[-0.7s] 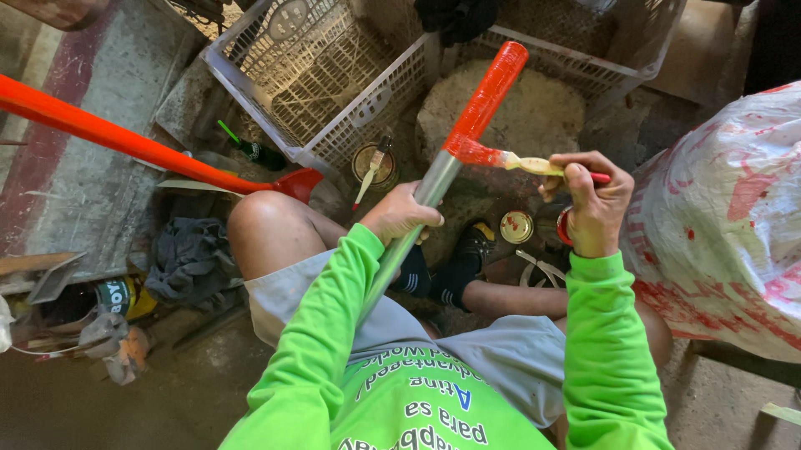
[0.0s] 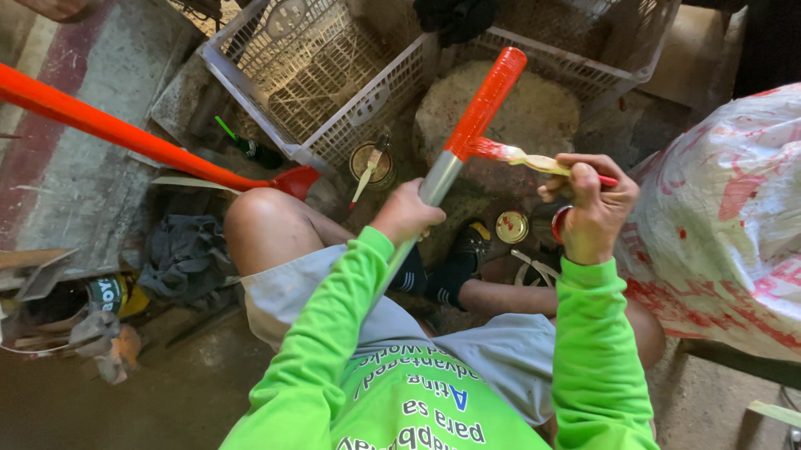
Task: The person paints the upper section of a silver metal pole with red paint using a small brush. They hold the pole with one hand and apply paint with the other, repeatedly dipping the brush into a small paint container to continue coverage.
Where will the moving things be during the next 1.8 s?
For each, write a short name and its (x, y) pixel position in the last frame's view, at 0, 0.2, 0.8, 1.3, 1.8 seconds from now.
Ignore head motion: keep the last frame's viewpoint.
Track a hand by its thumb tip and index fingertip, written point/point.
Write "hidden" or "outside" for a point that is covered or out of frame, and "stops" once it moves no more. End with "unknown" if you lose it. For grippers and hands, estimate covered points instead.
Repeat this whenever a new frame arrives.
silver metal pole with red painted end: (441, 177) (450, 182) (469, 180) (467, 181) (461, 180)
small paintbrush with red-coated bristles: (541, 162) (571, 166) (529, 147) (545, 167) (567, 194)
left hand: (442, 217)/(437, 195) (450, 227)/(446, 198) (457, 222)/(437, 202) stops
right hand: (581, 164)/(563, 160) (625, 170)/(602, 170) (557, 134)/(544, 138) (578, 162)/(565, 160) (608, 199)/(592, 193)

